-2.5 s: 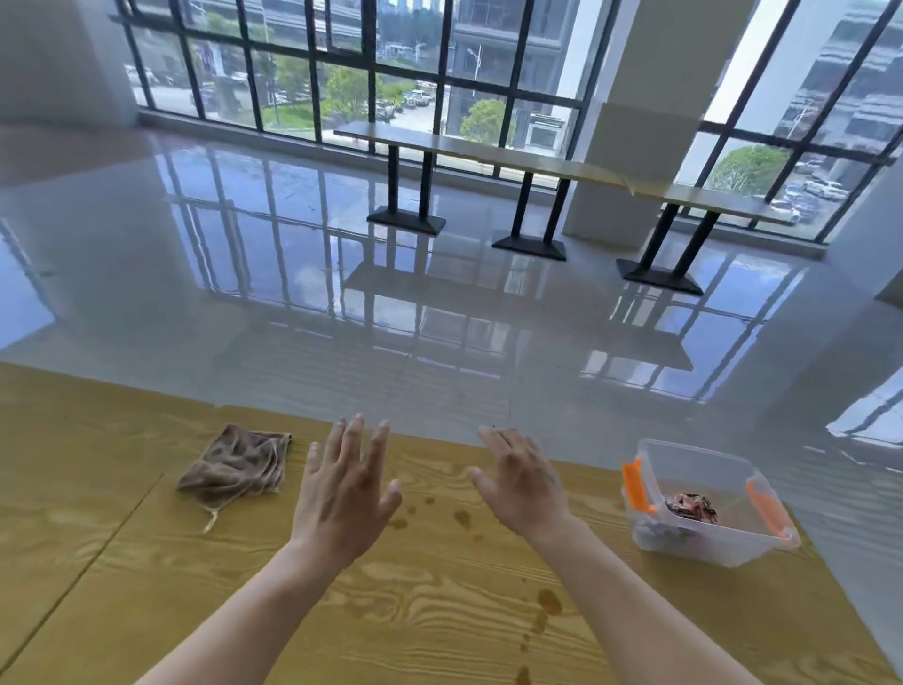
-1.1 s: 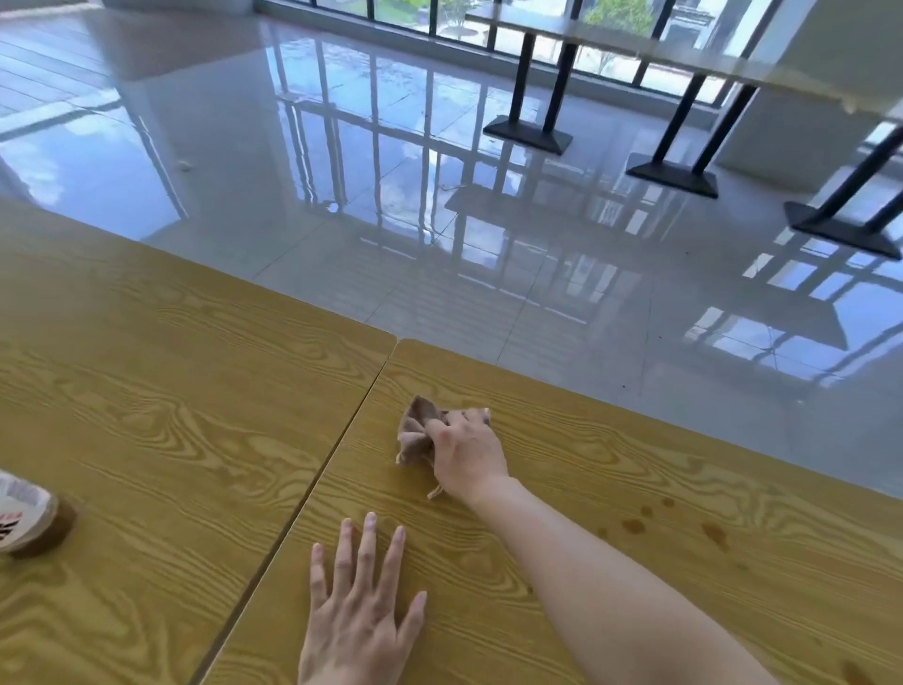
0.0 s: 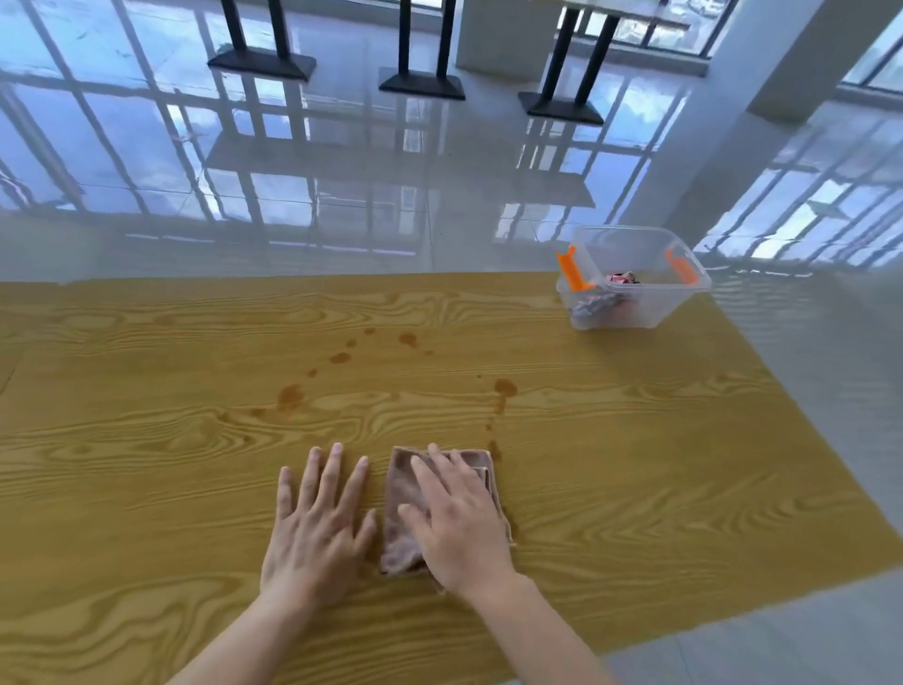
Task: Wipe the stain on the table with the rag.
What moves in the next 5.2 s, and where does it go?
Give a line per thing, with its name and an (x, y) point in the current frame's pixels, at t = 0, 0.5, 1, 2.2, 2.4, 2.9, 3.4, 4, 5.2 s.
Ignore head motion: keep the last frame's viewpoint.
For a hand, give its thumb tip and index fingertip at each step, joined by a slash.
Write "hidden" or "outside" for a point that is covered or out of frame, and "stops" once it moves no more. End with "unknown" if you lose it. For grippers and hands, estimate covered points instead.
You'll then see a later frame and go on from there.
brown rag: (442, 510) (584, 559) (582, 493) (549, 481) (522, 451) (515, 467) (540, 455) (532, 437) (433, 384)
left hand: (371, 515)/(357, 464) (372, 510)/(358, 458) (370, 504)/(360, 455) (371, 505)/(361, 456) (386, 487)/(360, 441) (395, 474)/(361, 431) (395, 474)/(362, 432) (395, 474)/(362, 434) (343, 500)/(334, 455)
right hand: (409, 502)/(414, 455) (533, 555)/(555, 500) (535, 474)/(558, 433) (504, 490)/(506, 439) (465, 449)/(482, 405) (469, 486)/(471, 435) (494, 476)/(499, 426) (488, 456)/(485, 410) (398, 413)/(401, 370)

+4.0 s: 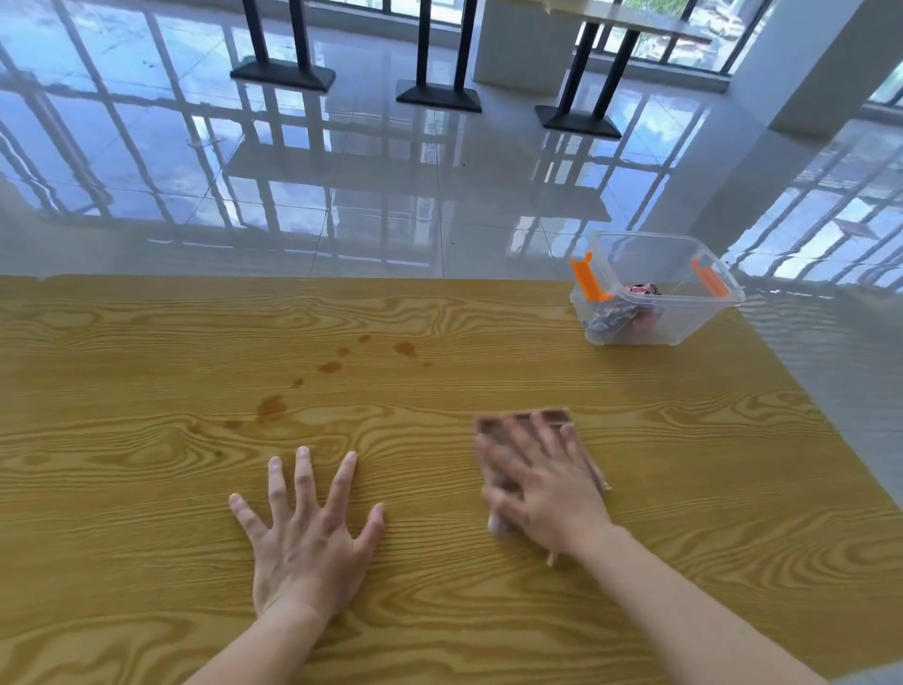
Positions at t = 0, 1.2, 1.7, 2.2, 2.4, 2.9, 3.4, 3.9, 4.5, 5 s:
brown rag: (538, 469) (443, 410) (431, 392) (403, 392) (432, 372) (422, 386) (411, 396) (416, 388) (368, 438) (344, 449)
left hand: (380, 502)/(347, 454) (318, 530)/(313, 477) (311, 525)/(307, 470) (313, 526)/(309, 473) (313, 527)/(309, 475) (313, 528)/(310, 475) (313, 528)/(309, 476) (312, 537)/(309, 484) (117, 479)/(92, 435) (110, 477)/(77, 425)
right hand: (487, 484)/(486, 432) (388, 431)/(395, 383) (380, 412)/(383, 367) (350, 415)/(352, 367) (387, 388)/(384, 348) (387, 411)/(373, 370) (375, 425)/(358, 382) (371, 403)/(364, 360) (314, 459)/(313, 412) (303, 480)/(287, 433)

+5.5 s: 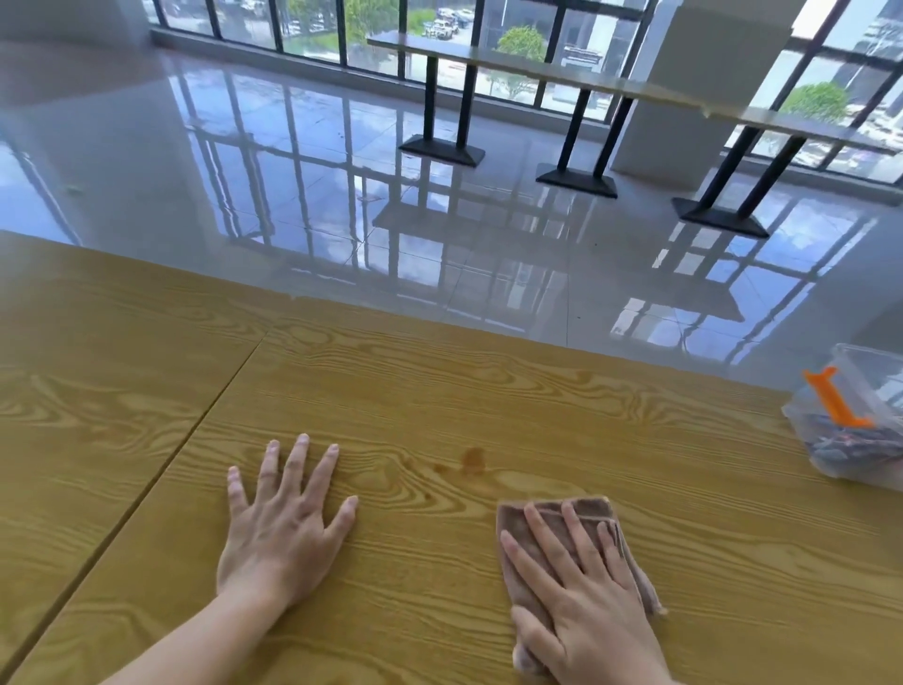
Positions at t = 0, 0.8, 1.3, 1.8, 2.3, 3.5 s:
brown rag: (571, 579) (497, 480) (438, 471) (434, 445) (396, 482) (314, 373)
left hand: (351, 495)/(328, 438) (350, 495)/(329, 439) (334, 488)/(325, 440) (330, 484)/(318, 435) (386, 498)/(381, 436) (308, 384)/(293, 343)
right hand: (512, 621)/(504, 535) (441, 486)/(445, 432) (379, 482)/(384, 429) (378, 452)/(388, 404) (373, 521)/(391, 452) (313, 390)/(310, 349)

